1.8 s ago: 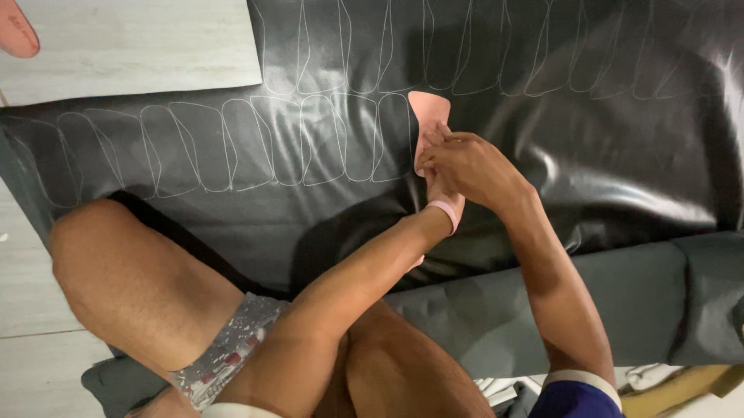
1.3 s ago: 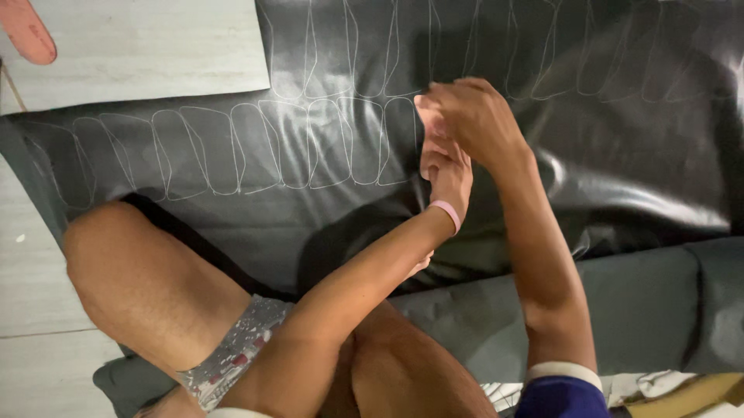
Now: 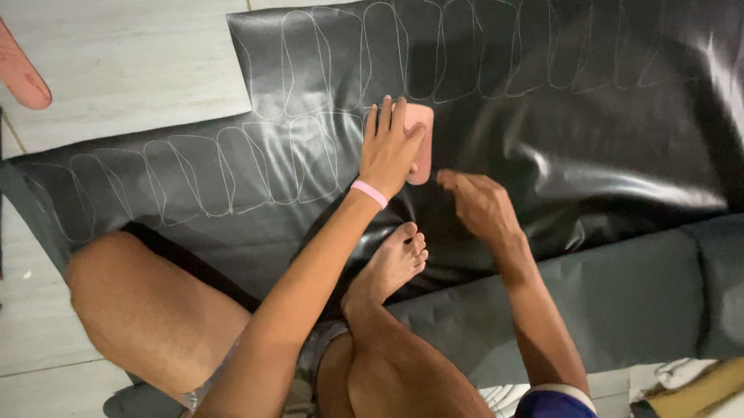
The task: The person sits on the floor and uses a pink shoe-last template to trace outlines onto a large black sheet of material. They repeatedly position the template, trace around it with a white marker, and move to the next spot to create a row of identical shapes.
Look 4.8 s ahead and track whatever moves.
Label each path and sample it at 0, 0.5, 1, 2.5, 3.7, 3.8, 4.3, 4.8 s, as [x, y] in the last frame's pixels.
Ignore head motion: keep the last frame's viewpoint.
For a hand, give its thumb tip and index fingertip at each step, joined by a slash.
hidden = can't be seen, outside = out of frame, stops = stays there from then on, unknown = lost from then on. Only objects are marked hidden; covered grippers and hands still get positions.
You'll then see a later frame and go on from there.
pink shoe template: [420, 143] [458, 153] [454, 142] [451, 138] [444, 139] [445, 137] [448, 143] [429, 170]
thin white marking pen: [437, 178] hidden hidden hidden [455, 107] [465, 126] [430, 188] [453, 163]
left hand: [410, 164]/[417, 127] [450, 214]/[457, 187] [417, 160]/[431, 139] [427, 164]/[429, 144] [456, 163]/[449, 140] [450, 160]/[447, 139] [424, 168]/[441, 123] [409, 159]/[421, 115]
right hand: [450, 188]/[440, 179] [472, 180]/[480, 154] [448, 181]/[460, 137] [446, 175]/[458, 134] [482, 114]/[466, 107] [488, 145]/[472, 132] [449, 200]/[442, 192] [480, 181]/[465, 168]

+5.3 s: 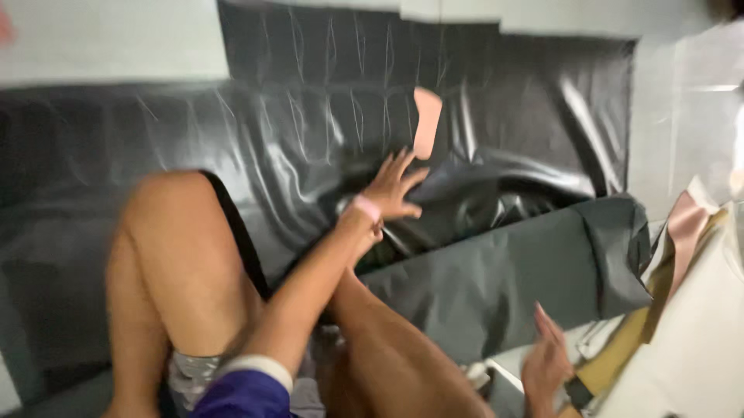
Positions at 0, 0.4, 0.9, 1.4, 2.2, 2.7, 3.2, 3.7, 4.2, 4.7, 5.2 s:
pink shoe template: [427, 122] [427, 122] [458, 30] [446, 31] [452, 14] [445, 13] [430, 40] [439, 15] [437, 8] [445, 3] [460, 9]
thin white marking pen: hidden hidden hidden hidden hidden hidden hidden hidden [410, 37] [443, 40] [429, 109]
left hand: [416, 212]/[427, 174] [365, 171]/[366, 143] [357, 142]/[354, 133] [399, 97]/[402, 80] [403, 93]/[410, 77] [410, 104]/[406, 80] [415, 122]/[421, 106] [415, 111]/[431, 86] [423, 97]/[422, 79] [428, 92]/[425, 85] [421, 79]/[428, 62]
right hand: [549, 332]/[540, 315] [567, 281]/[572, 275] [437, 123]/[456, 87] [416, 121]/[428, 79] [420, 114]/[433, 73] [420, 119]/[430, 79] [429, 105]/[421, 99] [424, 62]/[418, 39] [431, 50]/[420, 40] [459, 49]/[448, 42] [446, 122]/[438, 112]

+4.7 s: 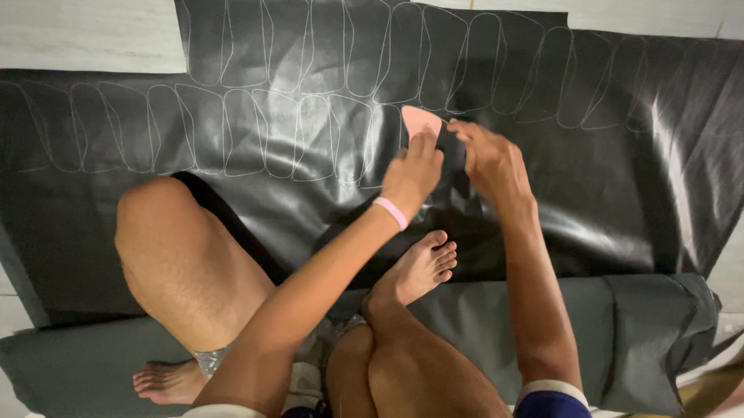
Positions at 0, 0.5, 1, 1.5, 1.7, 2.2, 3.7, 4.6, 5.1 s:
pink shoe template: [421, 135] [431, 147] [442, 144] [460, 161] [458, 156] [460, 152] [458, 151] [464, 149] [464, 148]
thin white marking pen: [448, 122] [421, 193] hidden hidden hidden hidden hidden [447, 198] [488, 134]
left hand: [429, 162]/[429, 152] [420, 152]/[432, 134] [429, 135]/[429, 125] [437, 167]/[441, 148] [429, 167]/[444, 147] [430, 165]/[447, 147] [442, 185]/[465, 164] [446, 176]/[464, 155] [445, 166]/[464, 151]
right hand: [465, 137]/[454, 126] [438, 212]/[429, 200] [505, 184]/[494, 175] [457, 201]/[477, 161] [454, 196]/[476, 157] [454, 193]/[475, 154] [478, 136]/[474, 127] [461, 219]/[455, 206] [508, 152]/[497, 145]

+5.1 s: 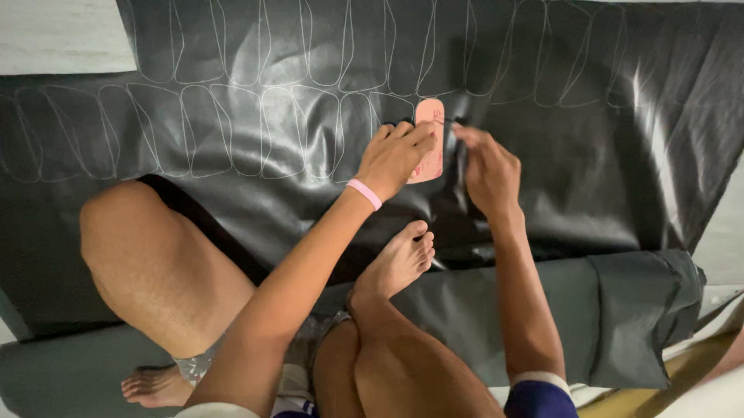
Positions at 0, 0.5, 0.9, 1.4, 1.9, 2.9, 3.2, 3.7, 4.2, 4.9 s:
pink shoe template: [430, 139] [427, 140] [422, 148] [446, 148] [436, 155] [439, 147] [443, 145] [448, 144] [447, 143] [450, 149]
thin white marking pen: [450, 124] [441, 105] hidden hidden hidden hidden hidden hidden [461, 111] [443, 194]
left hand: [412, 159]/[430, 143] [411, 160]/[429, 136] [417, 142]/[422, 106] [424, 165]/[418, 147] [412, 170]/[424, 146] [431, 180]/[448, 152] [445, 187]/[459, 166] [450, 191]/[470, 177] [453, 173]/[459, 154] [440, 166]/[451, 133]
right hand: [471, 143]/[460, 135] [463, 117]/[448, 109] [535, 145]/[522, 140] [441, 194]/[467, 146] [436, 195]/[456, 148] [503, 140]/[495, 132] [450, 193]/[439, 187] [452, 176]/[450, 175] [487, 132]/[469, 117] [467, 211]/[455, 202]

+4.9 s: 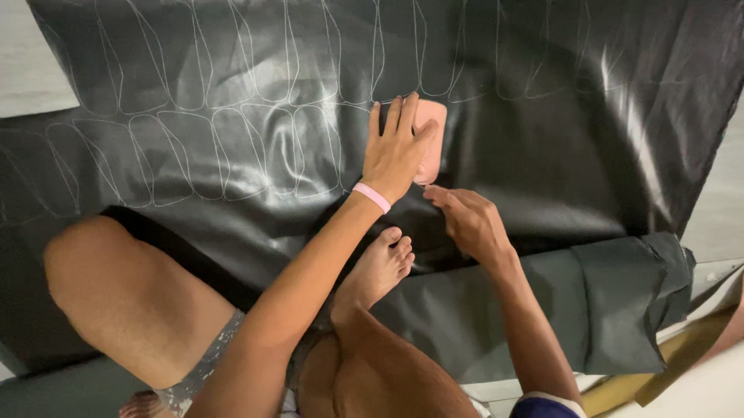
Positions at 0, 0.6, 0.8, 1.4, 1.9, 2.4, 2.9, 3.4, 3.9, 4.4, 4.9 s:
pink shoe template: [429, 140] [467, 142] [463, 144] [452, 141] [452, 142] [448, 136] [447, 144] [448, 139] [452, 138] [452, 139] [485, 141]
thin white marking pen: [424, 187] hidden hidden hidden hidden hidden hidden [461, 96] [467, 137] [472, 173] hidden
left hand: [421, 158]/[430, 124] [459, 187]/[463, 182] [453, 197]/[449, 180] [424, 162]/[440, 138] [423, 164]/[439, 140] [449, 172]/[455, 141] [433, 178]/[448, 150] [454, 174]/[457, 156] [433, 169]/[456, 131] [434, 170]/[454, 128] [487, 188]/[483, 175]
right hand: [449, 203]/[436, 194] [514, 171]/[514, 160] [462, 193]/[481, 148] [451, 187]/[469, 141] [451, 187]/[468, 143] [507, 138]/[513, 123] [445, 190]/[431, 183] [493, 106]/[477, 102] [480, 197]/[471, 192] [492, 184]/[480, 172] [525, 177]/[528, 166]

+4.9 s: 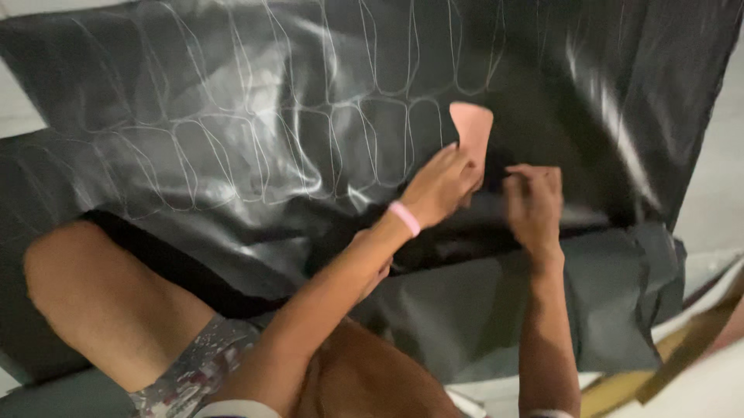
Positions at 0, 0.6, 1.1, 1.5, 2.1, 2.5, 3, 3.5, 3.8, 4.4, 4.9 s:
pink shoe template: [472, 143] [456, 150] [452, 148] [451, 149] [457, 149] [453, 151] [455, 150] [457, 148] [458, 149] [501, 136] [461, 190]
thin white marking pen: hidden hidden hidden hidden hidden hidden [482, 126] [464, 170] [454, 193] hidden hidden
left hand: [475, 191]/[471, 177] [424, 172]/[436, 152] [420, 174]/[436, 154] [425, 176]/[436, 152] [473, 205]/[481, 185] [469, 206]/[471, 187] [467, 184]/[468, 164] [448, 172]/[459, 136] [451, 175]/[458, 141] [496, 168]/[489, 163] [440, 253]/[447, 228]
right hand: [513, 179]/[516, 168] [456, 195]/[470, 154] [453, 193]/[468, 152] [454, 194]/[468, 153] [466, 197]/[451, 184] [463, 167]/[464, 154] [511, 141]/[493, 127] [481, 210]/[473, 195] [476, 212]/[465, 200] [536, 238]/[534, 235] [483, 263]/[488, 259]

